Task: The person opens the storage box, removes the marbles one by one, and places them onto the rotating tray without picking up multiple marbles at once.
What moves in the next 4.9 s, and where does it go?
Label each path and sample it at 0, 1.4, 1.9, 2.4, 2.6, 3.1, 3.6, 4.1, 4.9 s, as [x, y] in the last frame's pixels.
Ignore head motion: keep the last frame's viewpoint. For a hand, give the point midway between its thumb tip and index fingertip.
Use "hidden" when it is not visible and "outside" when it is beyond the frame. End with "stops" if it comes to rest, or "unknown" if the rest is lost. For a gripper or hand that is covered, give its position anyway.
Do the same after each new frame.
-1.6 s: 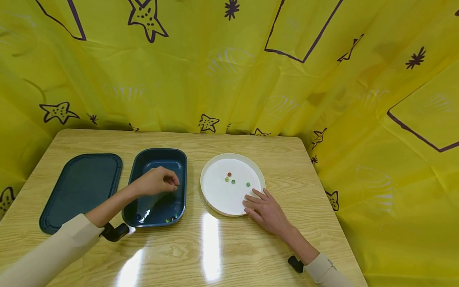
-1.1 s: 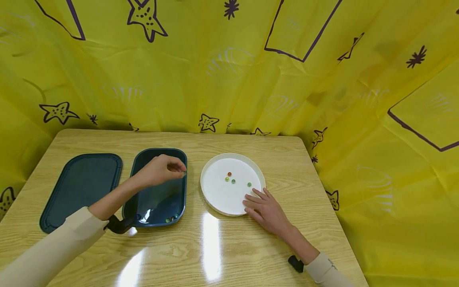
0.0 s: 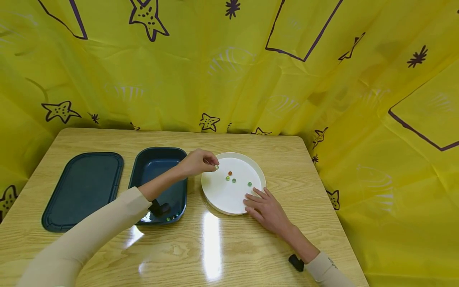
yellow-green glass marble: [217, 167] [229, 173] stops
left hand: [220, 168] [232, 174] [231, 174] [231, 174] [230, 174] [230, 175] [231, 174] [232, 171] [197, 176]

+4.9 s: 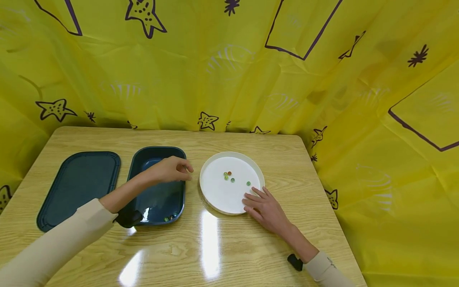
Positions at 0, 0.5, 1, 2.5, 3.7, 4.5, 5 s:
green glass marble: [175, 214] [175, 214] [175, 214] [175, 213] [193, 176] [219, 174] [225, 174]
left hand: [195, 176] [181, 191] [178, 206] [177, 214] [197, 178] [222, 175] [227, 176]

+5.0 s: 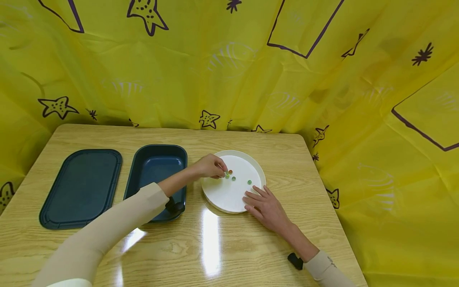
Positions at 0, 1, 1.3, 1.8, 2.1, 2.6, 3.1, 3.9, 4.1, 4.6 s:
green glass marble: [226, 173] [225, 177] [226, 179] [226, 181] stops
left hand: [228, 175] [227, 179] [228, 180] [227, 182] [228, 181] [227, 177] [218, 172] [185, 181] [182, 189] [181, 200]

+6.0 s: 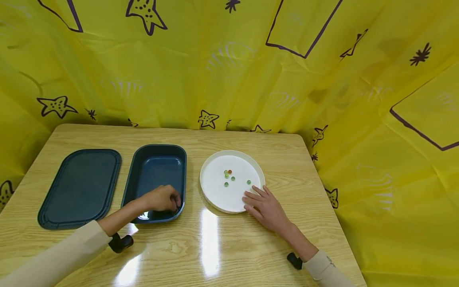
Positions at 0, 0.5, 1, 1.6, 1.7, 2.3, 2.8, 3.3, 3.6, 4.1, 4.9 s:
red-brown glass marble: [177, 207] [178, 190] [185, 177] [201, 169] [204, 169] [217, 169] [226, 173] [225, 177] [223, 180] stops
left hand: [179, 209] [182, 191] [188, 177] [205, 171] [207, 170] [221, 171] [227, 175] [227, 179] stops

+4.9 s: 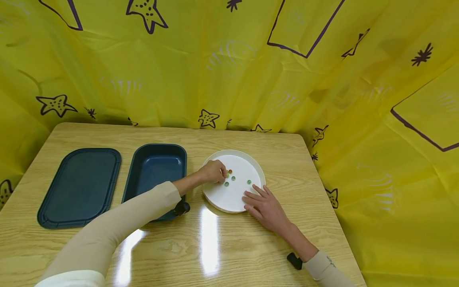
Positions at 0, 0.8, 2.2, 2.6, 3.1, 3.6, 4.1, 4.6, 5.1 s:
lime-green glass marble: [175, 212] [175, 212] [175, 212] [175, 212] [175, 211] [175, 210] [178, 198] [187, 179] [201, 172]
left hand: [226, 181] [224, 173] [180, 196] [179, 208] [178, 212] [177, 213] [181, 199] [190, 180] [204, 173]

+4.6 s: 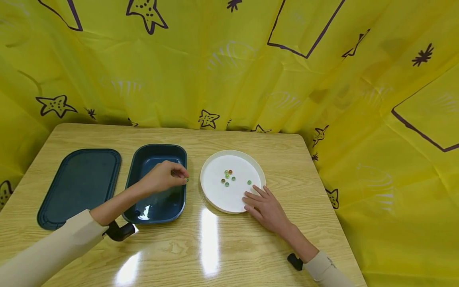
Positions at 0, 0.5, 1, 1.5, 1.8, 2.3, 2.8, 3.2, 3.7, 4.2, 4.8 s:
lime-green glass marble: [187, 179] [202, 172] [216, 169] [226, 165] [228, 165] [229, 166] stops
left hand: [191, 180] [204, 173] [220, 170] [229, 166] [231, 166] [232, 166] [231, 168] stops

